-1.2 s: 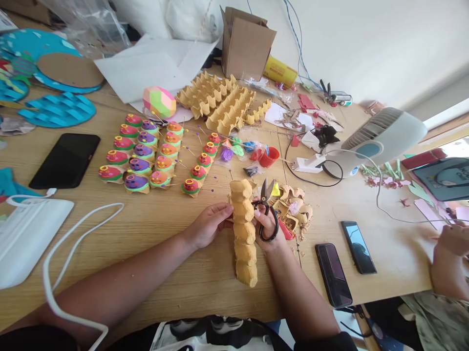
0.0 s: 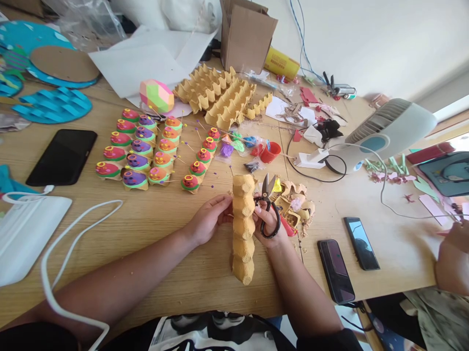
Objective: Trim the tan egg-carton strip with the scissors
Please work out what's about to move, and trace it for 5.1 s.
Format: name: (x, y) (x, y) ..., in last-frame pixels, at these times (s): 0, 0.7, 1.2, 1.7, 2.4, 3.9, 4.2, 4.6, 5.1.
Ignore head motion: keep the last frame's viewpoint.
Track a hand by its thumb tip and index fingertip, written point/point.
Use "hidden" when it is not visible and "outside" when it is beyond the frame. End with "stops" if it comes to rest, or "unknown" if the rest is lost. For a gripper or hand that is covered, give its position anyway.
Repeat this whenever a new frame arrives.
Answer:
tan egg-carton strip: (243, 228) (255, 212) (237, 186) (231, 177) stops
black-handled scissors: (265, 203) (258, 203) (254, 203) (248, 207) stops
left hand: (233, 198)/(236, 204) (245, 228)/(245, 228) (225, 197)/(229, 197) (222, 194)/(224, 190) (221, 194)/(226, 188) (225, 191)/(229, 191) (223, 192)/(231, 187) (222, 193)/(234, 188) (223, 195)/(235, 189)

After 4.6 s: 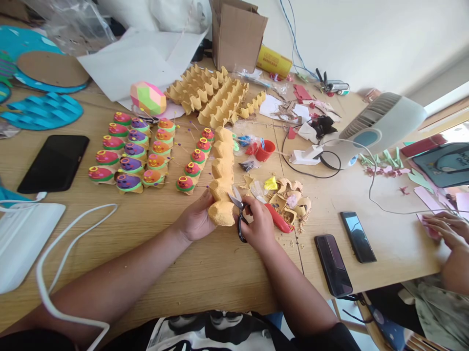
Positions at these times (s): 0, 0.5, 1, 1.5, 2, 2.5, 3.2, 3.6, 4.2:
tan egg-carton strip: (222, 177) (223, 177) (225, 178) (230, 181) (230, 177) (232, 179) stops
black-handled scissors: (240, 208) (241, 208) (245, 209) (259, 203) (253, 204) (259, 202) stops
left hand: (216, 192)/(228, 187) (217, 194)/(229, 188) (217, 195)/(228, 189) (221, 198)/(223, 197) (226, 201)/(228, 201) (234, 212)/(239, 197) (236, 219)/(242, 197) (235, 211)/(241, 197) (232, 209)/(239, 199)
right hand: (235, 214)/(237, 203) (236, 210)/(236, 201) (235, 210)/(239, 205) (243, 208)/(248, 199) (243, 210)/(244, 199) (252, 204)/(249, 201) (251, 205)/(251, 199) stops

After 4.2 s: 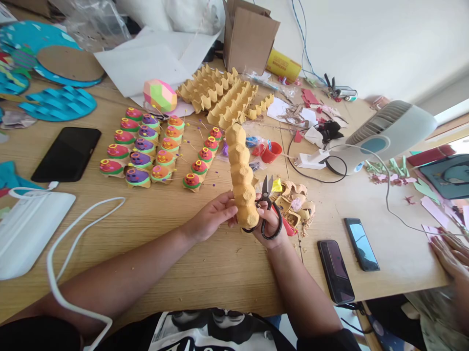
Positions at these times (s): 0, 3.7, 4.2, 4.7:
tan egg-carton strip: (242, 176) (294, 200) (305, 201) (285, 200)
black-handled scissors: (265, 203) (292, 203) (301, 204) (289, 206)
left hand: (238, 209)/(245, 199) (213, 275)/(232, 249) (244, 303)/(265, 298) (237, 206)/(234, 183)
right hand: (257, 208)/(255, 198) (296, 188)/(291, 193) (307, 189)/(304, 198) (289, 189)/(287, 198)

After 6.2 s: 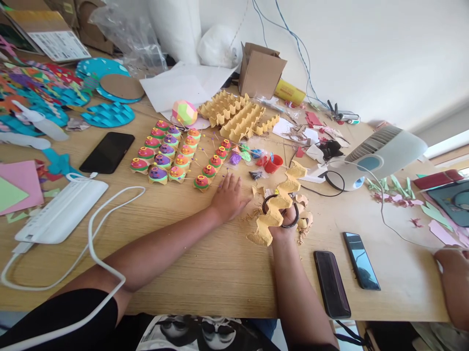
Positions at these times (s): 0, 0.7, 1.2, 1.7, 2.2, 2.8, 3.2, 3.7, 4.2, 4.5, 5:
tan egg-carton strip: (277, 203) (260, 204) (223, 216) (188, 220) stops
black-handled scissors: (281, 209) (278, 205) (253, 209) (239, 217) (233, 218) (228, 214) (225, 214) (211, 216) (213, 215) (216, 215) (218, 216)
red utility knife: (277, 225) (277, 225) (277, 225) (277, 225) (277, 225) (274, 217) (283, 214) (225, 218) (224, 214) (223, 212) (225, 210)
right hand: (281, 196)/(277, 202) (270, 197)/(269, 195) (238, 209)/(247, 205) (227, 222)/(237, 213) (232, 230)/(230, 222) (274, 221)/(276, 219) (277, 223)/(279, 213) (242, 227)/(236, 224) (236, 238)/(241, 216) (230, 237)/(232, 216) (285, 191)/(277, 186)

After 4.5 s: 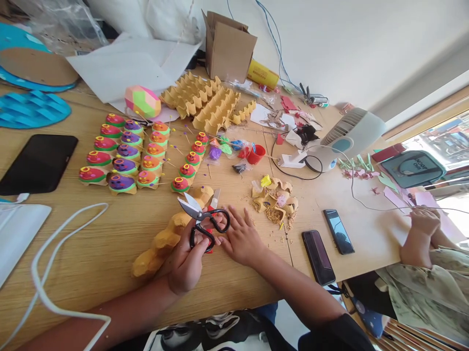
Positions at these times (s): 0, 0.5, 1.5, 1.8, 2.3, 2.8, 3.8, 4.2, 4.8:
black-handled scissors: (203, 218) (206, 218) (207, 220) (206, 220) (208, 220) (207, 220) (208, 219) (209, 218) (212, 216)
red utility knife: (211, 214) (213, 211) (212, 210) (212, 210) (213, 211) (212, 210) (212, 212) (212, 209) (213, 204)
small bag of yellow clay: (265, 180) (264, 180) (237, 160) stops
left hand: (210, 234)/(204, 208) (211, 234)/(207, 208) (211, 235)/(211, 213) (211, 236)/(211, 215) (211, 236)/(212, 214) (212, 235)/(211, 212) (211, 234)/(211, 212) (212, 235)/(209, 211) (214, 234)/(217, 215)
right hand: (221, 236)/(221, 214) (270, 180)/(262, 176) (243, 219)/(242, 199) (228, 222)/(228, 202) (233, 193)/(238, 178) (237, 266)/(225, 242) (257, 231)/(244, 218) (263, 245)/(250, 230) (236, 216)/(237, 210)

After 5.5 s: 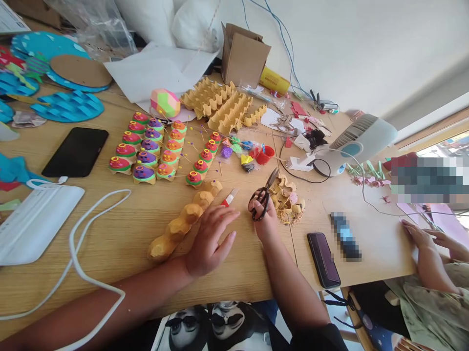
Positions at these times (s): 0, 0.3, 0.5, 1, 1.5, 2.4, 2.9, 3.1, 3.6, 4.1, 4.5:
tan egg-carton strip: (185, 220) (185, 220) (185, 220) (190, 225) (225, 218) (236, 200) (236, 200) (238, 199) (251, 197) (257, 193) (240, 163)
black-handled scissors: (263, 195) (262, 195) (263, 195) (261, 196) (272, 195) (268, 194) (262, 195) (260, 198) (278, 198) (277, 200) (263, 199)
left hand: (231, 233)/(241, 214) (230, 233)/(241, 219) (218, 220)/(224, 200) (202, 221)/(205, 197) (236, 217)/(235, 194) (240, 199)/(244, 186) (240, 197)/(242, 185) (242, 199)/(243, 184) (238, 196)/(248, 189) (243, 200)/(250, 196) (231, 186)/(240, 177)
right hand: (253, 201)/(254, 194) (255, 198)/(255, 195) (257, 197)/(255, 195) (256, 197)/(253, 195) (266, 195)/(264, 194) (262, 195)/(260, 195) (256, 196)/(255, 196) (245, 204)/(252, 200) (260, 197)/(266, 197) (259, 197)/(267, 199) (253, 200)/(257, 200)

